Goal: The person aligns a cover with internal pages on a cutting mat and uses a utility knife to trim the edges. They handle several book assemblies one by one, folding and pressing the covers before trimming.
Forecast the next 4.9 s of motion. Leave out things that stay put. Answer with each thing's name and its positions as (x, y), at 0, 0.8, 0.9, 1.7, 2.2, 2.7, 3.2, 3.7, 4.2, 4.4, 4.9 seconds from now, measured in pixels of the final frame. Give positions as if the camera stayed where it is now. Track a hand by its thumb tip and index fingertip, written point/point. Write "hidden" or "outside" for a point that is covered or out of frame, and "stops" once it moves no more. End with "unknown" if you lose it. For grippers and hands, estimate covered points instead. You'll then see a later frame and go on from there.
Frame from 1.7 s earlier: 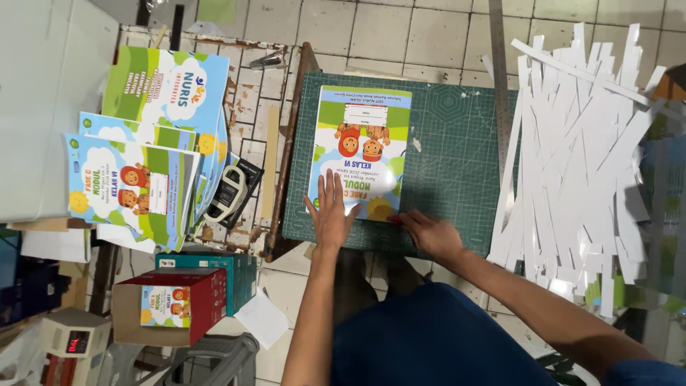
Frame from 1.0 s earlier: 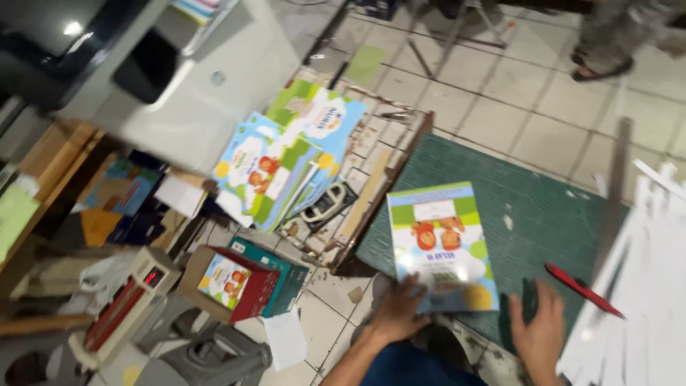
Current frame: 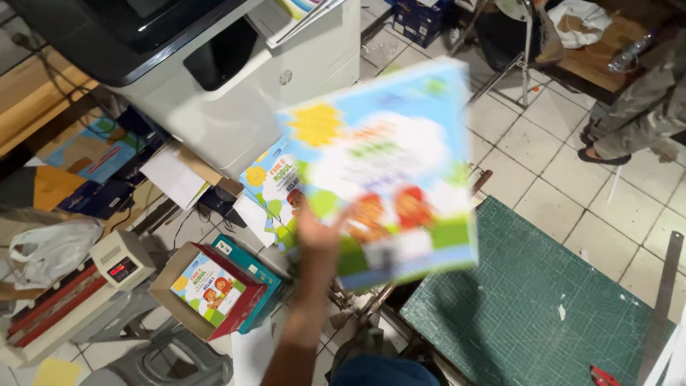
folded colorful Modul booklet: (381, 177) (319, 186) stops
Nuris cover with inner pages: (372, 155) (372, 155) (372, 155) (385, 144) (410, 135) (565, 213) (527, 273) (445, 236) (604, 364) (570, 366) (557, 330)
red utility knife: (603, 376) (603, 376) (603, 376) (603, 376) (603, 376) (603, 376) (603, 376) outside outside stops
left hand: (351, 212)/(333, 197) (287, 272)/(270, 269) (293, 322)/(282, 317) outside/(329, 385) (299, 278)/(286, 275) (338, 246)/(328, 238) (436, 260)/(443, 251) (444, 276)/(443, 261) outside (483, 332)/(456, 302) (499, 297)/(488, 271)
right hand: (541, 288)/(557, 248) (429, 221)/(419, 227) (425, 206)/(416, 208) (413, 174)/(421, 175) (452, 143)/(462, 143) (632, 218)/(637, 215) (659, 335)/(636, 307) outside outside/(621, 385) outside/(612, 371) (574, 368)/(590, 341)

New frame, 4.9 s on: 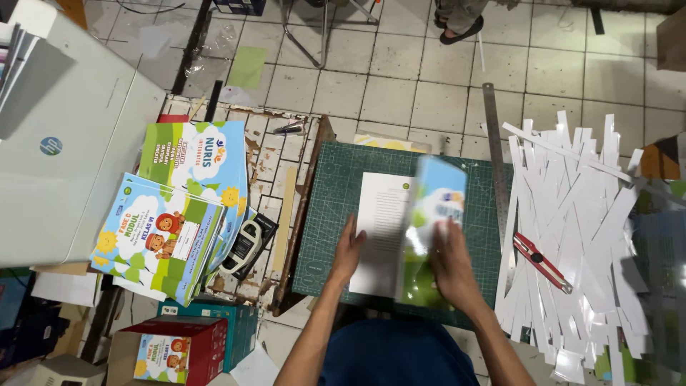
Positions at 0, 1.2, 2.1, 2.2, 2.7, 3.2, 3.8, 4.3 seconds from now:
Nuris cover with inner pages: (413, 234) (395, 233) (392, 233) (392, 234) (392, 235) (393, 236) (392, 236) (391, 243)
left hand: (363, 232)/(352, 212) (364, 229)/(348, 208) (366, 233)/(344, 205) (367, 232)/(344, 205) (366, 234)/(343, 205) (382, 255)/(365, 215) (389, 272)/(370, 228) (378, 264)/(369, 236)
right hand: (438, 257)/(442, 226) (387, 257)/(385, 231) (385, 257)/(383, 231) (385, 257)/(383, 231) (384, 258)/(383, 232) (385, 260)/(383, 233) (392, 217)/(411, 187) (391, 192)/(422, 165)

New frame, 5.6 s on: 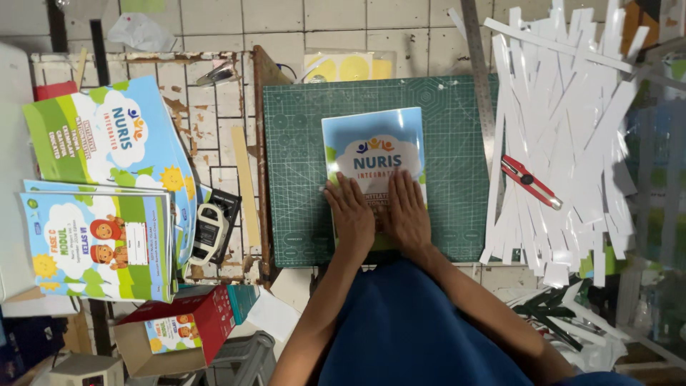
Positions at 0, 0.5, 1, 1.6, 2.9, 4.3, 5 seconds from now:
red utility knife: (531, 182) (531, 182) (531, 182) (531, 182) (445, 233) (437, 175) (431, 135)
left hand: (364, 209)/(350, 179) (379, 190)/(381, 167) (412, 206)/(408, 164) (417, 217)/(411, 161) (416, 223)/(403, 162) (419, 224)/(408, 163) (422, 224)/(409, 164)
right hand: (380, 208)/(395, 178) (377, 219)/(389, 182) (374, 222)/(379, 200) (491, 191)/(508, 174) (448, 241)/(443, 227) (435, 175)/(438, 169) (433, 140)/(432, 129)

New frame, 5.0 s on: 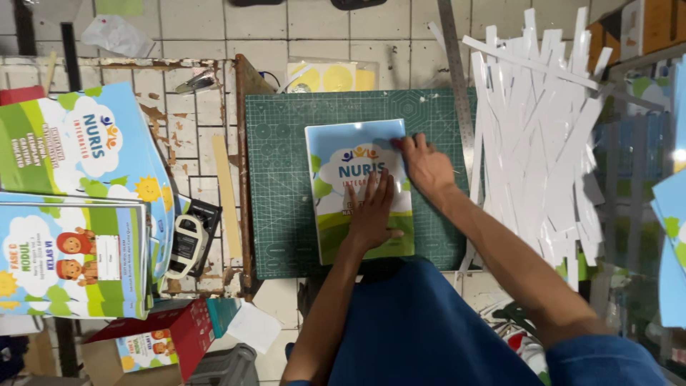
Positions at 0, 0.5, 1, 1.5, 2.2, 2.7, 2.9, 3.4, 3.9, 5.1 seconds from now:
red utility knife: (409, 150) (406, 143) (417, 118) (413, 155) (427, 130) (424, 167) (423, 162) (410, 141) (412, 104) (423, 150)
left hand: (402, 237)/(389, 178) (402, 236)/(389, 179) (404, 235)/(390, 179) (403, 238)/(390, 179) (402, 183)/(392, 157) (398, 160)/(376, 132) (395, 160)/(374, 135) (395, 163)/(371, 134) (393, 161)/(374, 135) (386, 172)/(376, 147)
right hand: (411, 155)/(410, 145) (409, 154)/(404, 138) (418, 131)/(419, 122) (410, 159)/(412, 151) (424, 126)/(423, 121) (408, 167)/(408, 155) (409, 161)/(410, 153) (402, 136)/(412, 132) (407, 102)/(417, 99) (401, 149)/(409, 143)

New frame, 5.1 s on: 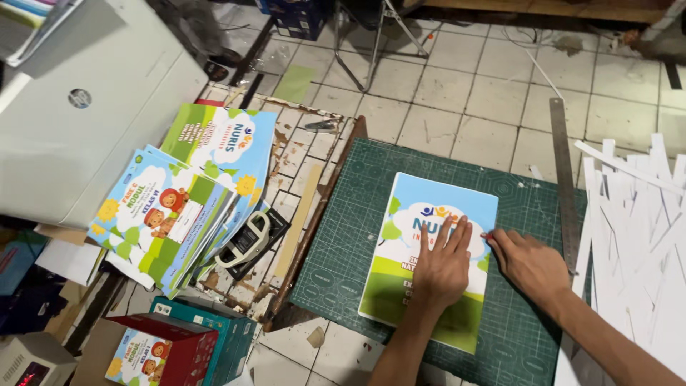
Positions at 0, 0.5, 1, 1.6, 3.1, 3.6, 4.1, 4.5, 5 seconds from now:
Nuris cover with inner pages: (431, 259) (431, 259) (431, 259) (431, 259) (431, 269) (440, 329) (432, 269) (408, 255) (402, 249)
red utility knife: (514, 249) (517, 269) (515, 268) (507, 270) (485, 353) (506, 385) (558, 349) (546, 379) (486, 331)
left hand: (469, 253)/(466, 224) (468, 252)/(469, 222) (389, 53)/outside (460, 270)/(458, 239) (455, 307)/(449, 268) outside/(445, 367) (472, 179)/(485, 104) (460, 323)/(443, 282) (457, 321)/(428, 270)
right hand: (489, 241)/(499, 239) (490, 262)/(500, 258) (487, 262)/(495, 253) (487, 261)/(493, 257) (466, 350)/(481, 346) (484, 384)/(490, 378) (517, 333)/(522, 332) (539, 358)/(531, 355) (478, 335)/(482, 328)

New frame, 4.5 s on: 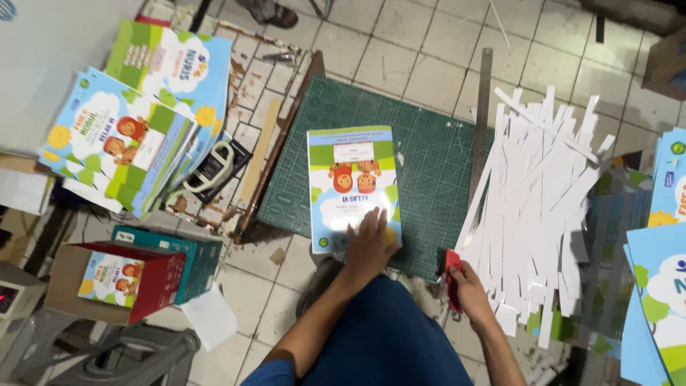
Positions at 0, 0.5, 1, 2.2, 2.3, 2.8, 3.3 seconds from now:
red utility knife: (453, 281) (414, 249) (402, 221) (387, 122) (389, 121) (399, 152) (405, 232)
left hand: (394, 244)/(383, 212) (392, 243)/(371, 203) (388, 242)/(366, 203) (383, 246)/(370, 210) (381, 246)/(370, 209) (368, 237)/(367, 206) (367, 232)/(367, 203)
right hand: (451, 266)/(446, 265) (407, 253)/(411, 247) (404, 224)/(405, 219) (387, 128)/(393, 121) (386, 121)/(393, 115) (397, 152)/(396, 146) (409, 241)/(397, 230)

